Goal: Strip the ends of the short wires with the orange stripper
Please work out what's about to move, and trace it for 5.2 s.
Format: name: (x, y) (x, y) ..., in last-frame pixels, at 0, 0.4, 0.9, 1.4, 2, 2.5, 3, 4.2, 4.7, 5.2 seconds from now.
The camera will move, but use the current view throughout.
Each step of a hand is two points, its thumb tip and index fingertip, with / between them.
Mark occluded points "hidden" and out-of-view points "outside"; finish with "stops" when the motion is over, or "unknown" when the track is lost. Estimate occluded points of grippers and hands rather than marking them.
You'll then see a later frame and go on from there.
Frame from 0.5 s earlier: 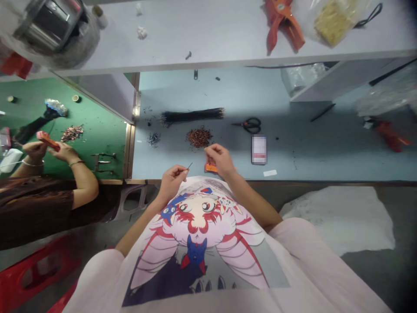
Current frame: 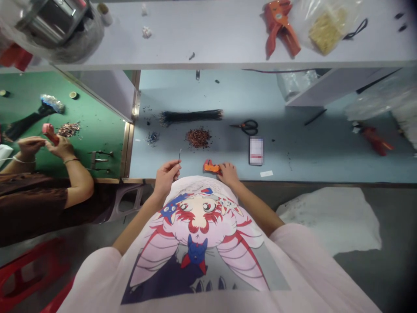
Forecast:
orange wire stripper: (213, 168) (207, 156) (205, 162) (207, 160) (209, 160) (210, 161) (209, 159) (216, 154) stops
short black wire: (179, 160) (182, 158) (181, 159) (187, 164) (195, 163) (195, 163) (196, 163) (185, 163) (189, 169) (185, 160)
left hand: (181, 165)/(180, 161) (183, 162)/(182, 159) (183, 160)/(185, 157) (191, 165)/(193, 162) (197, 167)/(203, 165) (197, 167)/(203, 164) (198, 167)/(202, 161) (184, 165)/(185, 165) (188, 171)/(190, 170) (185, 163)/(186, 161)
right hand: (218, 176)/(218, 169) (210, 163)/(201, 163) (209, 165)/(199, 170) (210, 162)/(201, 167) (212, 163)/(206, 169) (211, 163)/(206, 171) (209, 161)/(207, 169) (211, 162)/(210, 158) (206, 160)/(210, 154) (211, 163)/(209, 158)

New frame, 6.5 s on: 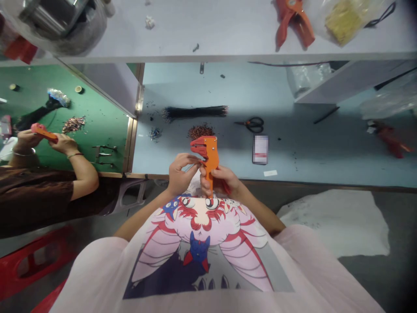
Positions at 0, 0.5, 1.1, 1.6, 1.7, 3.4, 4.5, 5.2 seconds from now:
short black wire: (197, 161) (197, 161) (197, 162) (195, 162) (194, 161) hidden (183, 154) (187, 157)
right hand: (212, 172)/(205, 173) (211, 169)/(206, 173) (212, 169)/(206, 174) (207, 165)/(205, 175) (207, 161)/(206, 171) (207, 161)/(206, 173) (210, 169)/(206, 165) (215, 180)/(209, 178)

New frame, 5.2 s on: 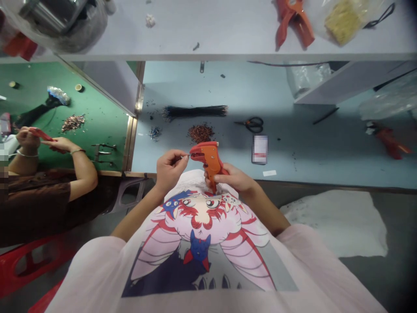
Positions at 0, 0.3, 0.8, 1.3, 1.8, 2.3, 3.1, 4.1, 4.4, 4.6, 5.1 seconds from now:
orange wire stripper: (212, 163) (213, 162) (212, 163) (222, 153) (213, 161) (211, 164) (211, 163) (214, 166) stops
short black wire: (186, 156) (186, 157) (185, 156) (175, 155) (184, 156) (187, 156) (186, 157) (180, 160) (190, 160) (192, 161) (189, 174)
left hand: (187, 157)/(187, 158) (187, 158)/(187, 158) (187, 158)/(187, 158) (177, 158)/(178, 157) (184, 158)/(186, 156) (187, 158)/(189, 157) (187, 158)/(188, 158) (182, 162)/(184, 163) (189, 164)/(191, 164) (190, 165)/(192, 165) (187, 177)/(187, 180)
right hand: (214, 178)/(208, 177) (213, 178)/(209, 179) (208, 178)/(212, 183) (219, 164)/(213, 162) (213, 179)/(206, 174) (211, 183)/(205, 178) (207, 178)/(213, 182) (218, 170)/(219, 164) (207, 162)/(207, 153) (201, 164)/(197, 160) (199, 170)/(199, 172)

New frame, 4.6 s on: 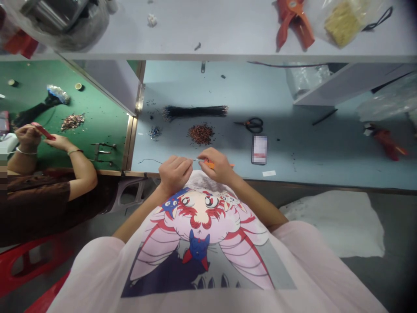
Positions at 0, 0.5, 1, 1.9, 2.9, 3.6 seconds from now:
short black wire: (193, 160) (189, 174) (170, 174) (167, 177) (171, 160) (185, 148)
left hand: (190, 164)/(193, 164) (188, 176)/(187, 180) (167, 177)/(168, 179) (167, 178)/(165, 181) (178, 161)/(176, 161) (185, 151)/(185, 156)
right hand: (201, 163)/(198, 159) (199, 170)/(199, 171) (222, 148)/(218, 147) (233, 147)/(239, 139) (216, 149)/(217, 149) (186, 148)/(187, 147)

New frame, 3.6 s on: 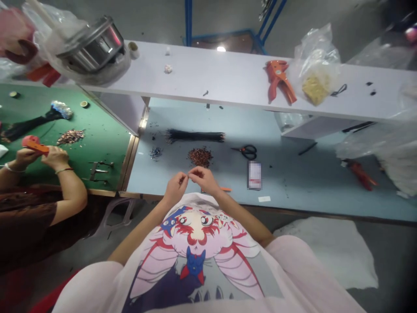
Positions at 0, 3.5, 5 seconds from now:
orange wire stripper: (214, 187) hidden (181, 183)
short black wire: (188, 175) (160, 185) (161, 181)
left hand: (187, 178)/(187, 182) (158, 187)/(162, 190) (161, 183)/(162, 182)

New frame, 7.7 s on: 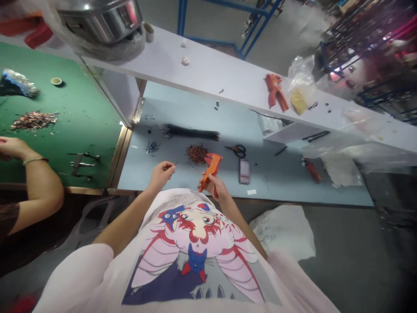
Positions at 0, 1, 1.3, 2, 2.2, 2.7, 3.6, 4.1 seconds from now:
orange wire stripper: (211, 170) (200, 181) (199, 182) (196, 182) (196, 182) (201, 174) (184, 180) (186, 182)
short black wire: (174, 165) (178, 169) (179, 171) (176, 170) (176, 170) (173, 169) (147, 159) (162, 166)
left hand: (176, 167)/(175, 167) (175, 173)/(181, 173) (177, 174)/(181, 171) (173, 173)/(178, 170) (174, 173)/(178, 172) (172, 173)/(175, 171) (148, 162)/(152, 159) (163, 167)/(168, 167)
right hand: (209, 174)/(204, 174) (201, 191)/(193, 193) (200, 193)/(192, 194) (193, 194)/(190, 198) (191, 195)/(192, 200) (199, 189)/(193, 187) (187, 186)/(187, 176) (190, 172)/(188, 167)

